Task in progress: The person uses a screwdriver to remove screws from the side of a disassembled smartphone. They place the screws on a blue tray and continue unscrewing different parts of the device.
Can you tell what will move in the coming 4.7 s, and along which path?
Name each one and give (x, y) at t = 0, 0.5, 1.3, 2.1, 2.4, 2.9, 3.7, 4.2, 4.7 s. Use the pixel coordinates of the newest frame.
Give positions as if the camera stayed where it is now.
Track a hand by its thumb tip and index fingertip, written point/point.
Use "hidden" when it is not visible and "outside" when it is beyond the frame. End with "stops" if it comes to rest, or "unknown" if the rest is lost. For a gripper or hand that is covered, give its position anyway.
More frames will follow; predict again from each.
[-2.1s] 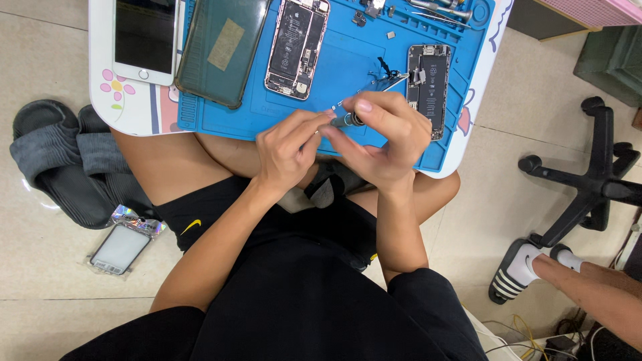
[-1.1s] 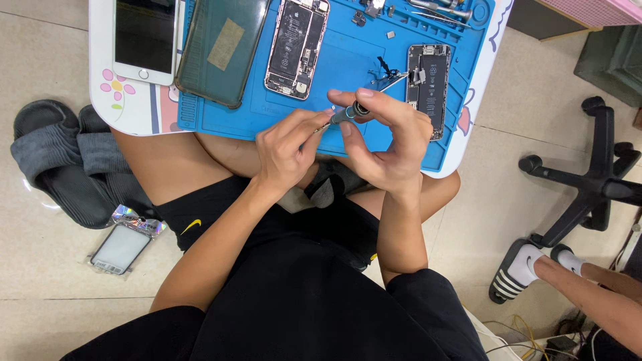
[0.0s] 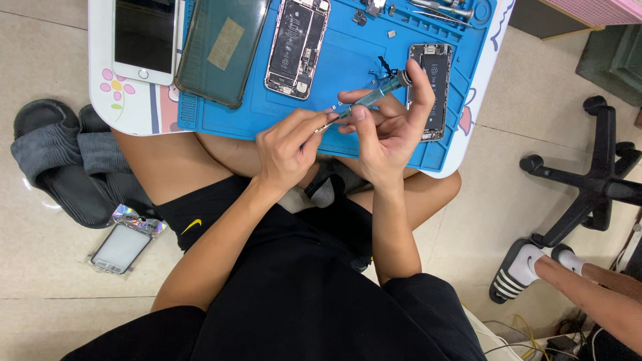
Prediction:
blue precision screwdriver: (374, 96) (429, 65) outside outside outside outside (448, 38) (476, 79) hidden
detached white phone screen panel: (339, 114) (347, 108) (335, 104) (336, 107) (335, 107) (332, 107) (347, 119) (345, 119) (344, 127)
left hand: (321, 118)/(333, 115) (323, 120)/(336, 118) (311, 117)/(300, 95) (304, 100)/(300, 93) (302, 108)/(299, 104) (319, 142)/(284, 106) (305, 116)/(309, 108) (313, 118)/(311, 116) (313, 121)/(313, 126)
right hand: (359, 104)/(410, 67) (420, 65)/(483, 43) outside outside outside outside (447, 37)/(495, 21) (473, 80)/(525, 79) (303, 155)/(306, 141)

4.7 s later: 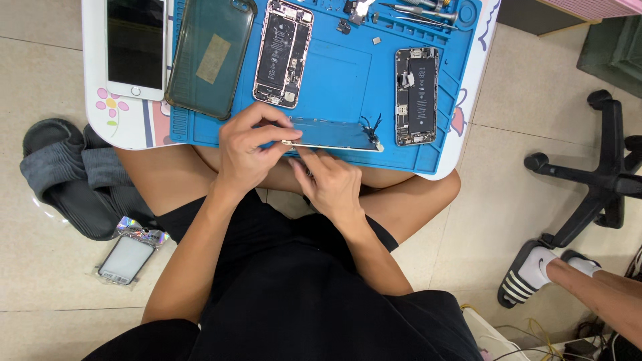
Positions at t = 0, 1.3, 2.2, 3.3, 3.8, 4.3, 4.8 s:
blue precision screwdriver: hidden (327, 186) (378, 208) (443, 116) (465, 138) (400, 175) (386, 154)
tiny silver phone part: hidden hidden (349, 165) hidden (421, 104) stops
left hand: (300, 131)/(300, 136) (280, 128)/(293, 125) (282, 121)/(297, 115) (285, 122)/(296, 119) (284, 122)/(296, 123) (300, 136)/(303, 137) (332, 141)/(329, 121)
right hand: (292, 165)/(295, 150) (297, 172)/(297, 173) (353, 157)/(344, 172) (432, 97)/(428, 99) (456, 113)/(459, 102) (370, 160)/(382, 145) (366, 129)/(362, 128)

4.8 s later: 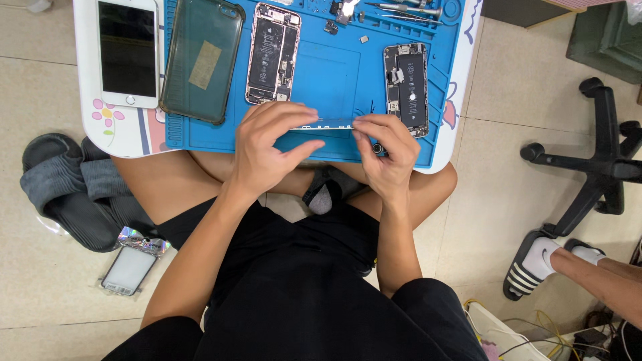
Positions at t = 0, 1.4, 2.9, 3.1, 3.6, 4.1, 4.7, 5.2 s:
blue precision screwdriver: (378, 148) (417, 126) (327, 109) (327, 109) (324, 112) (320, 120) (324, 120) (326, 117)
detached white phone screen panel: (325, 124) (323, 127) (314, 127) (314, 127) (308, 131) (311, 129) stops
left hand: (324, 139)/(320, 119) (311, 131)/(311, 129) (308, 128)/(315, 127) (308, 129)/(314, 127) (307, 130)/(314, 130) (307, 129)/(313, 129) (308, 132)/(309, 131) (312, 133)/(308, 129)
right hand: (357, 125)/(353, 125) (422, 128)/(419, 100) (333, 102)/(347, 89) (331, 103)/(346, 88) (306, 118)/(334, 98) (309, 126)/(327, 115) (320, 119)/(330, 114) (311, 115)/(329, 112)

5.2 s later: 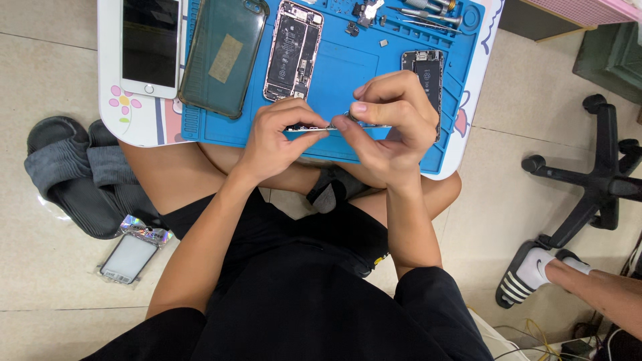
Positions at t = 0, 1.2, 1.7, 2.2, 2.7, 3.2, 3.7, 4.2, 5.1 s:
blue precision screwdriver: (351, 116) (353, 117) (353, 116) (352, 109) (354, 109) (362, 90) (372, 87) outside outside
right hand: (336, 114)/(356, 112) (335, 114)/(354, 112) (339, 114)/(360, 111) (338, 113)/(355, 100) (335, 114)/(353, 102) (343, 105)/(385, 59) (354, 96)/(405, 52) outside outside

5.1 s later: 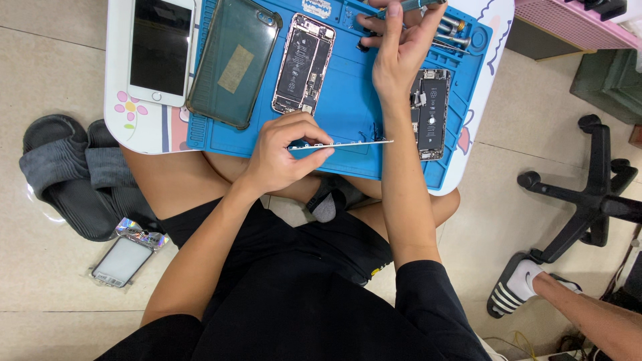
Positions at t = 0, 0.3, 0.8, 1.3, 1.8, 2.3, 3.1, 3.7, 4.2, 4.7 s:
blue precision screwdriver: (409, 5) (397, 12) (382, 18) (390, 15) (401, 12) (406, 14) (462, 72) (427, 151) (438, 155) (419, 139)
left hand: (334, 146)/(330, 145) (333, 145)/(329, 145) (333, 145)/(329, 144) (333, 145)/(329, 145) (332, 146)/(328, 146) (332, 146)/(330, 145) (334, 148)/(330, 146) (333, 142)/(340, 139) (345, 150)/(352, 153) (348, 144)/(354, 142)
right hand: (394, 11)/outside (377, 17)/outside (365, 23)/(378, 2) (374, 18)/outside (385, 16)/(390, 5) (387, 20)/(389, 8) (450, 68)/(453, 52) (415, 142)/(421, 136) (425, 153)/(430, 133) (407, 140)/(440, 116)

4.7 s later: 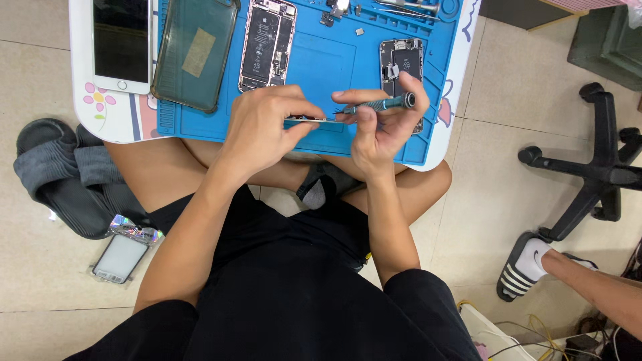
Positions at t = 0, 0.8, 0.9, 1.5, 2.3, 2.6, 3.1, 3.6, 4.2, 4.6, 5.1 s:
blue precision screwdriver: (379, 104) (361, 106) (360, 107) (362, 106) (352, 104) (352, 105) (358, 104) (345, 100) (335, 106) (342, 97) (339, 102)
right hand: (367, 106)/(398, 79) (350, 107)/(377, 72) (348, 107)/(375, 72) (349, 107)/(375, 78) (327, 104)/(338, 86) (335, 109)/(384, 74) (339, 109)/(375, 96) (346, 94)/(362, 88) (340, 95)/(344, 92) (338, 95)/(351, 72) (339, 100)/(346, 87)

